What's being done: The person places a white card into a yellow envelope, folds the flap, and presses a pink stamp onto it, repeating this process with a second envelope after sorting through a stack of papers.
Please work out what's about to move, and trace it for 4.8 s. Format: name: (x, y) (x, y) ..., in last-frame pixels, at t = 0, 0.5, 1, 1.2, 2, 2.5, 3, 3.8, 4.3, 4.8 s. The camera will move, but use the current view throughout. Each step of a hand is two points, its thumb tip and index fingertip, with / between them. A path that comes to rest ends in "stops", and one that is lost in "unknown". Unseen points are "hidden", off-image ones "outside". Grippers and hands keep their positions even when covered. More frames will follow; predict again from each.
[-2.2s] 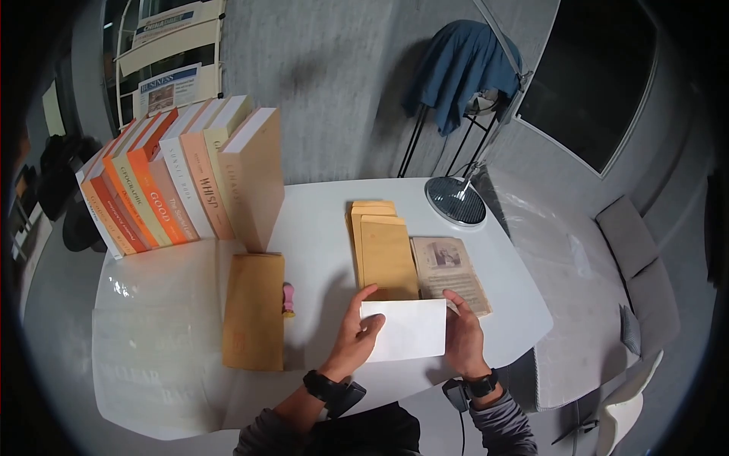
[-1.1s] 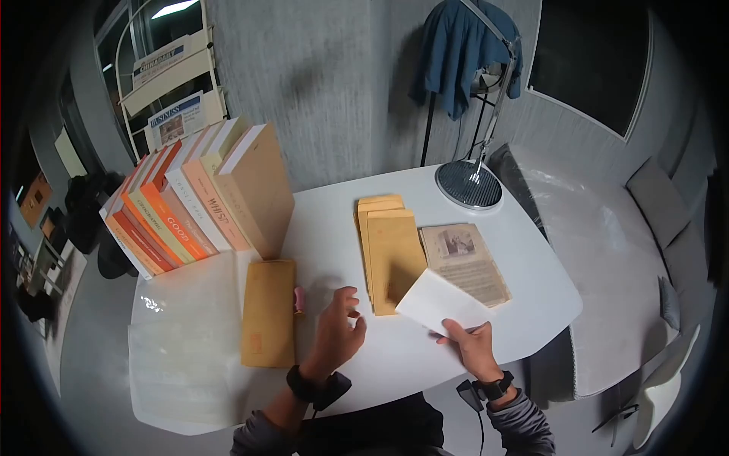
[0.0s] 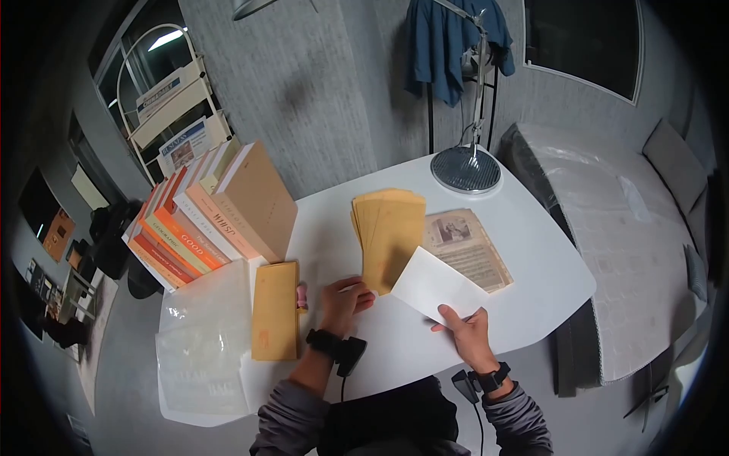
folded white paper card: (439, 287) (442, 288) (455, 352) (458, 361) (457, 349) (446, 358) (447, 359) (448, 361) (443, 351) (440, 354)
yellow envelope: (394, 243) (353, 355) (350, 368) (353, 363) stops
left hand: (364, 284)/(362, 281) (294, 342)/(291, 327) (363, 408)/(380, 347) (372, 400)/(385, 335) (381, 393)/(379, 338) (381, 393)/(379, 337) (381, 392)/(379, 333) (383, 393)/(375, 327) stops
right hand: (442, 306)/(438, 297) (449, 302)/(444, 300) (467, 360)/(467, 359) (468, 370)/(467, 367) (468, 357)/(465, 352) (462, 362)/(460, 360) (460, 362)/(465, 332) (462, 356)/(472, 357) (461, 347)/(481, 349) (454, 352)/(461, 349)

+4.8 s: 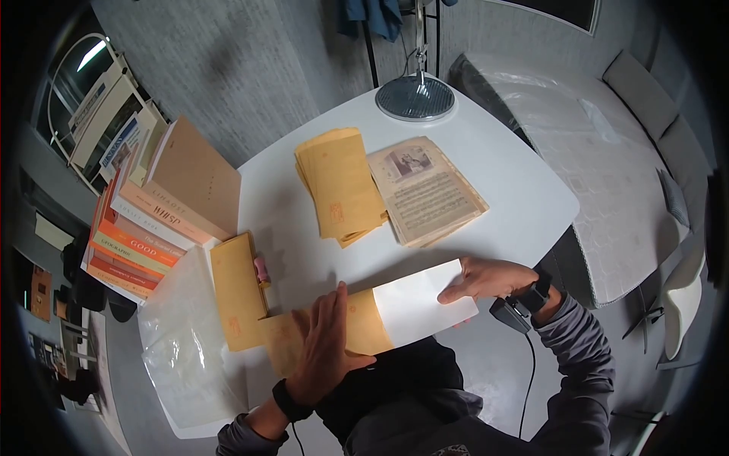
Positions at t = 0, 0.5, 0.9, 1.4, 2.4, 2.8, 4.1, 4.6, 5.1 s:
yellow envelope: (327, 331) (329, 322) (344, 323) (359, 319) (317, 292) (319, 329) (268, 337) (319, 311) (320, 315)
pink-handled stamp: (261, 271) (261, 271) (261, 271) (261, 271) (261, 271) (261, 271) (295, 231) (301, 256) (301, 267)
left hand: (369, 359)/(340, 286) (363, 364)/(319, 286) (336, 367)/(311, 291) (355, 366)/(318, 292) (346, 344)/(282, 294) (308, 291)/(289, 249) (240, 287)/(250, 291) (274, 266)/(278, 265) (279, 269)/(278, 265)
right hand: (439, 299)/(446, 293) (419, 302)/(410, 295) (414, 306)/(409, 298) (415, 295)/(414, 291) (369, 247)/(373, 227) (339, 263)/(329, 248) (284, 242)/(280, 237) (282, 268)/(285, 258) (283, 278)/(283, 269)

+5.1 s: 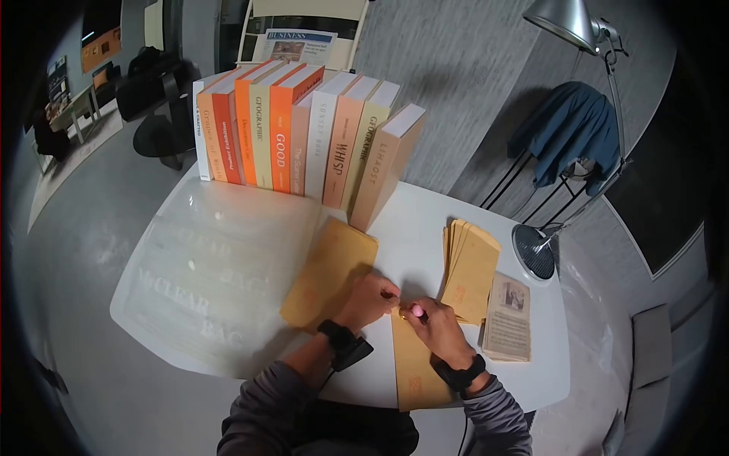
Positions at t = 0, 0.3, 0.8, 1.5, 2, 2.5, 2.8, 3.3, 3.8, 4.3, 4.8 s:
yellow envelope: (421, 360) (426, 361) (427, 364) (421, 376) (345, 299) (339, 281) stops
pink-handled stamp: (413, 310) (442, 293) (426, 295) (439, 298) (403, 336) stops
sheet music page with a picture: (509, 317) (509, 317) (509, 317) (509, 317) (509, 317) (509, 317) (509, 317) (509, 317) (511, 321) (533, 319) (475, 333)
left hand: (398, 299)/(396, 294) (403, 314)/(402, 306) (401, 325)/(396, 313) (401, 330)/(405, 317) (352, 244)/(349, 241) (352, 304)/(347, 263) (357, 303)/(350, 262) (354, 300)/(349, 259) (464, 319)/(472, 294) (505, 326)/(502, 325) (471, 324)/(472, 325)
right hand: (410, 312)/(415, 306) (440, 297)/(445, 292) (431, 305)/(437, 294) (431, 325)/(431, 315) (384, 254)/(381, 259) (367, 241)/(368, 239) (364, 245)/(363, 241) (499, 307)/(502, 295) (525, 332)/(531, 333) (552, 338)/(546, 340) (519, 324)/(529, 324)

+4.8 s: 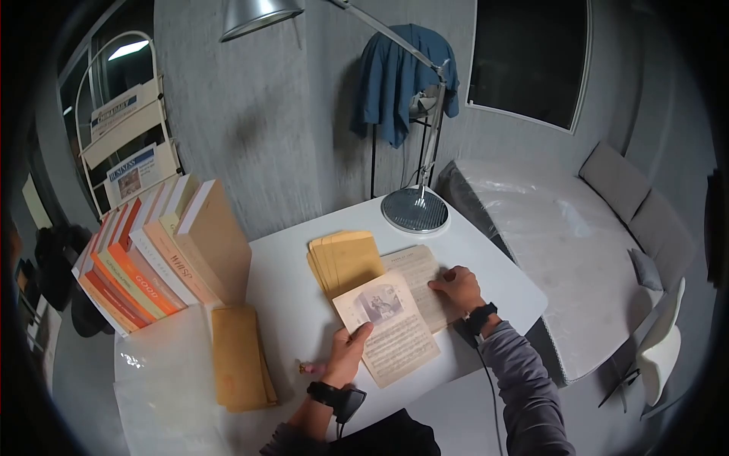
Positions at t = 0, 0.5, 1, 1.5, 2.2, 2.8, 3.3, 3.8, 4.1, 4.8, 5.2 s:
beige sheet music page: (419, 279) (423, 283) (437, 277) (436, 269) (417, 315) (413, 306) hidden hidden hidden hidden hidden
sheet music page with white back: hidden hidden (395, 270) (413, 276) (432, 282) (446, 272) (384, 324) (392, 364) (386, 356) (383, 366) (377, 363)
left hand: (368, 326)/(374, 324) (364, 325)/(368, 323) (362, 324)/(365, 323) (362, 324)/(367, 318) (362, 327)/(351, 313) (361, 325)/(364, 321) (359, 323)/(351, 307) (366, 361)/(372, 355) (338, 352)/(353, 355) (358, 374)/(360, 366) (347, 376)/(344, 369)
right hand: (430, 288)/(446, 277) (431, 280)/(441, 274) (458, 268)/(454, 271) (459, 256)/(457, 264) (437, 279)/(453, 273) (462, 252)/(460, 265) (401, 321)/(395, 311) (415, 348)/(407, 343) (423, 326)/(411, 316) (405, 355)/(404, 349) (400, 361)/(408, 363)

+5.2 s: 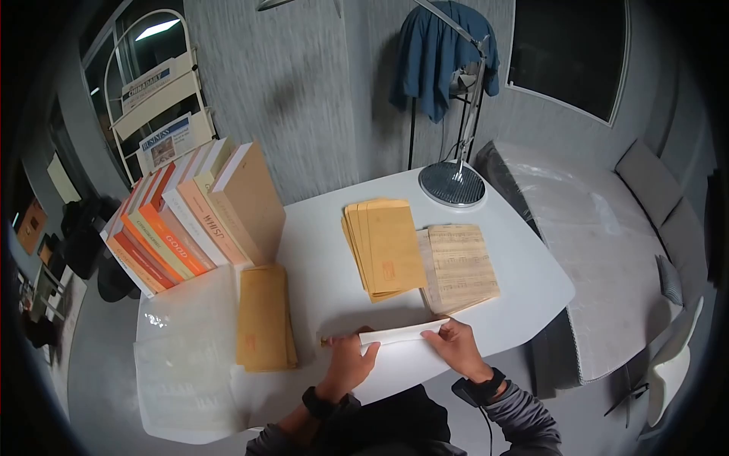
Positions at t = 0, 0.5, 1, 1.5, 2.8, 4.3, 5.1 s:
pink-handled stamp: (327, 342) (327, 342) (327, 342) (327, 342) (415, 324) (318, 242) (326, 243)
sheet music page with white back: (402, 334) (451, 287) (455, 288) (456, 288) (494, 285) (465, 289) (424, 284)
yellow envelope: (393, 246) (396, 238) (388, 227) (366, 267) (327, 309) (327, 309) (340, 323)
left hand: (370, 344)/(368, 336) (409, 252)/(389, 231) (409, 244)/(382, 215) (356, 300)/(358, 239) (420, 330)/(420, 320) (337, 249)/(322, 227) (367, 342)/(352, 285)
right hand: (425, 334)/(433, 337) (469, 303)/(462, 302) (471, 305)/(467, 302) (472, 304)/(466, 303) (515, 298)/(506, 301) (487, 299)/(481, 302) (451, 292)/(446, 290)

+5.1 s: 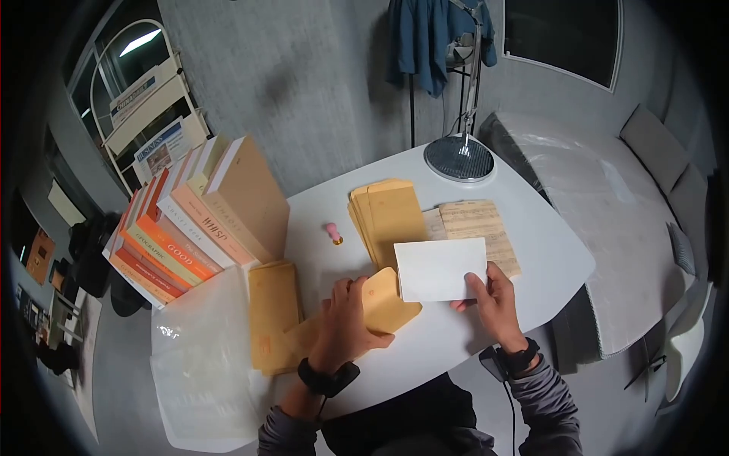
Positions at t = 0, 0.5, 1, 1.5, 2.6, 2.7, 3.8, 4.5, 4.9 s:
sheet music page with white back: (441, 269) (439, 269) (435, 283) (434, 287) (401, 273) (403, 265) hidden hidden hidden
yellow envelope: (355, 318) (359, 322) (356, 320) (356, 321) (366, 317) (366, 311) (368, 294) (379, 358) (371, 361)
left hand: (386, 335)/(364, 276) (392, 344)/(369, 280) (391, 338)/(367, 281) (394, 341)/(371, 283) (403, 338)/(357, 269) (401, 338)/(353, 271) (399, 322)/(331, 268) (368, 307)/(372, 283) (366, 306)/(369, 296)
right hand: (471, 275)/(465, 273) (469, 269)/(462, 267) (467, 281)/(463, 281) (459, 283)/(453, 286) (418, 287)/(413, 284) (420, 278)/(415, 276) (393, 269)/(391, 226) (399, 308)/(389, 301) (395, 307)/(391, 303)

